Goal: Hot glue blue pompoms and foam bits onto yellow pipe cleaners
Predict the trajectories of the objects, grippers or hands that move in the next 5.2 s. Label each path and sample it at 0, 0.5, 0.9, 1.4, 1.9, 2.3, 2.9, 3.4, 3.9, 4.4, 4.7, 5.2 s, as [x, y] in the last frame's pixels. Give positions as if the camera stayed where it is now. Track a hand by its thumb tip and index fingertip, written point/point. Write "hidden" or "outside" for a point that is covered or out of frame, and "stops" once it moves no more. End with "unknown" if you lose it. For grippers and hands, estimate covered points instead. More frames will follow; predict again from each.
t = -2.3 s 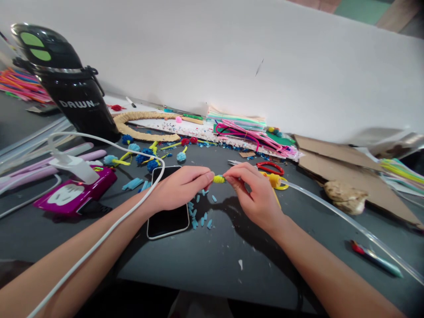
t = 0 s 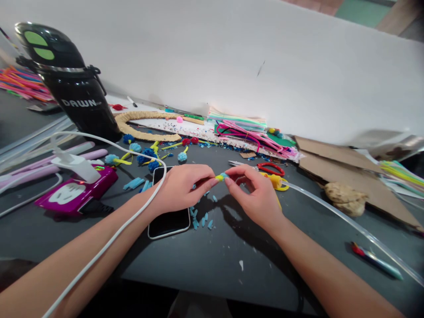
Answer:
yellow pipe cleaner with blue flower tip: [219, 178] [216, 171] [216, 169] [217, 174] [217, 176] [217, 177] [217, 176] [216, 169] [211, 164] [212, 164] [211, 163] [208, 159]
yellow hot glue gun: [274, 181] [274, 181] [274, 181] [277, 181] [266, 191] [265, 192] [267, 191] [267, 187] [271, 180] [273, 183] stops
left hand: [218, 182]/[211, 187] [211, 172]/[206, 182] [211, 170]/[206, 178] [211, 174]/[205, 183] [214, 177]/[205, 186] [214, 178]/[206, 186] [214, 177]/[206, 186] [212, 168]/[205, 181] [207, 162]/[202, 176] [208, 163]/[201, 175] [207, 162]/[201, 174] [202, 158]/[199, 170]
right hand: [228, 181]/[226, 176] [231, 181]/[233, 190] [263, 215]/[289, 226] [260, 186]/[256, 188] [248, 199]/[245, 202] [248, 200]/[245, 204] [249, 199]/[246, 202] [253, 194]/[249, 193] [258, 196]/[269, 201] [263, 231]/[290, 251] [226, 218]/[223, 218] [204, 185]/[201, 185]

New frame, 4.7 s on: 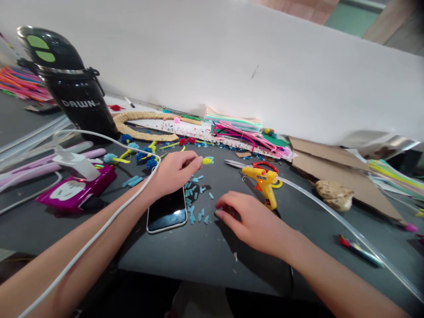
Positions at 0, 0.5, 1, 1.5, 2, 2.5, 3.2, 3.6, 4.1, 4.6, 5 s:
yellow pipe cleaner with blue flower tip: [207, 161] [203, 157] [200, 153] [201, 154] [201, 155] [202, 153] [208, 158] [207, 158] [208, 156] [211, 159] [212, 160]
small light blue piece: hidden hidden hidden hidden [200, 179] [209, 171] [210, 170] [212, 173] [216, 163] [217, 160] [217, 159]
left hand: [203, 160]/[197, 172] [198, 157]/[195, 168] [196, 153]/[194, 164] [196, 153]/[194, 165] [197, 154]/[195, 165] [209, 167]/[203, 169] [210, 172]/[205, 178] [211, 172]/[205, 178] [205, 160]/[206, 169] [209, 164]/[208, 172] [209, 166]/[207, 174]
right hand: [220, 212]/[217, 213] [201, 182]/[197, 182] [198, 179]/[198, 181] [204, 179]/[197, 178] [203, 178]/[199, 176] [212, 171]/[211, 169] [212, 171]/[213, 174] [213, 174]/[213, 175] [221, 163]/[221, 165] stops

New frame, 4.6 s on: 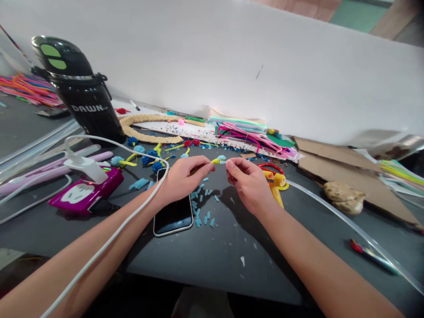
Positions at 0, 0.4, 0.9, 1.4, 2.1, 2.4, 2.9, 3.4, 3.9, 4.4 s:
yellow pipe cleaner with blue flower tip: [217, 161] [218, 162] [217, 162] [218, 163] [217, 164] [218, 167] [217, 171] [217, 173] [216, 168] [216, 168]
left hand: [215, 166]/[214, 174] [216, 168]/[213, 176] [215, 167]/[213, 175] [216, 169]/[214, 177] [214, 170]/[213, 177] [215, 171]/[212, 179] [215, 176]/[211, 184] [215, 178]/[212, 185] [213, 171]/[208, 183] [214, 167]/[211, 176]
right hand: [227, 162]/[226, 165] [226, 163]/[225, 165] [227, 164]/[227, 166] [226, 164]/[226, 165] [230, 162]/[229, 163] [227, 167]/[225, 160] [223, 172]/[220, 166] [222, 174]/[220, 168] [238, 157]/[232, 161] [242, 158]/[243, 173]

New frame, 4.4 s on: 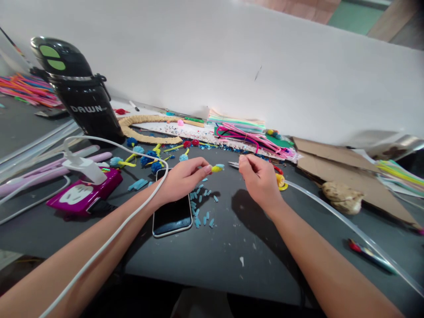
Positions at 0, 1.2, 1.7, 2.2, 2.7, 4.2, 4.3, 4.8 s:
yellow pipe cleaner with blue flower tip: [215, 169] [216, 175] [216, 174] [213, 161] [213, 159] [213, 171] stops
yellow hot glue gun: [280, 180] [280, 180] [280, 180] [280, 180] hidden [256, 183] stops
left hand: [213, 168]/[210, 176] [214, 169]/[210, 179] [214, 168]/[209, 179] [213, 163]/[208, 170] [209, 160]/[205, 172] [210, 171]/[201, 181] stops
right hand: [241, 159]/[242, 174] [227, 178]/[221, 177] [227, 178]/[221, 174] [246, 210]/[262, 226] unknown

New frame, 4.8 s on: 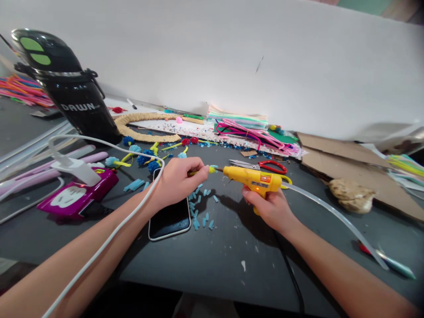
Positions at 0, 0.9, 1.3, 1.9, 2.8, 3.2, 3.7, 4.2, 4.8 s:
yellow pipe cleaner with blue flower tip: [212, 170] [211, 162] [207, 159] [209, 160] [213, 163] [217, 171] [215, 168] [214, 163] [217, 169]
yellow hot glue gun: [259, 182] [261, 176] [262, 179] [268, 176] stops
small light blue piece: hidden hidden hidden [205, 193] [219, 175] [220, 178] [222, 179] [223, 175] [224, 168]
left hand: [208, 170]/[199, 181] [206, 162]/[201, 174] [202, 159]/[198, 171] [204, 160]/[199, 172] [219, 177]/[209, 181] [218, 184]/[214, 187] [213, 180]/[206, 184] [210, 168]/[210, 177] [212, 176]/[206, 185]
right hand: [243, 191]/[243, 196] [252, 182]/[252, 181] [259, 195]/[275, 200] [209, 198]/[206, 195] [221, 175]/[222, 177] [222, 180]/[221, 186] [222, 181]/[223, 183] [227, 173]/[228, 179] [228, 168]/[227, 174]

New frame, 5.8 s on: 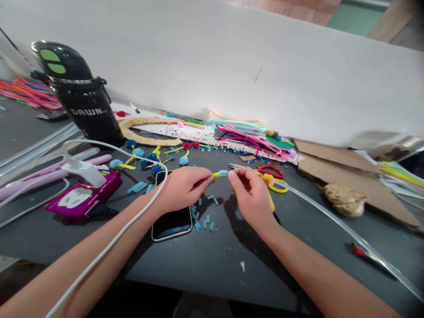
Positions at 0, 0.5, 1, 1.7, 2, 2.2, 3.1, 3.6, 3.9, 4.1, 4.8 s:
yellow pipe cleaner with blue flower tip: [217, 175] [215, 179] [215, 181] [215, 182] [215, 183] [215, 183] [213, 174] [211, 167] [212, 169] [212, 170] [216, 178]
yellow hot glue gun: [267, 180] [267, 180] [267, 180] [267, 180] [267, 180] [267, 180] [267, 180] [267, 180] [260, 183] [261, 179] [258, 192]
small light blue piece: [223, 173] [220, 179] [220, 180] [220, 182] [220, 182] [220, 183] hidden hidden hidden hidden hidden
left hand: [213, 180]/[208, 188] [209, 184]/[202, 189] [207, 186]/[202, 191] [207, 186]/[204, 192] [207, 187]/[204, 193] [207, 188]/[205, 192] [208, 175]/[205, 181] [206, 170]/[202, 178] [206, 171]/[203, 178] [206, 173]/[203, 179] [210, 182]/[203, 188]
right hand: [230, 174]/[230, 175] [224, 186]/[221, 175] [225, 186]/[221, 180] [223, 187]/[221, 180] [223, 188]/[221, 182] [223, 188]/[221, 181] [215, 230]/[207, 229] [248, 232]/[258, 240] [255, 197]/[267, 200] [253, 189]/[254, 189] [242, 200]/[244, 209]

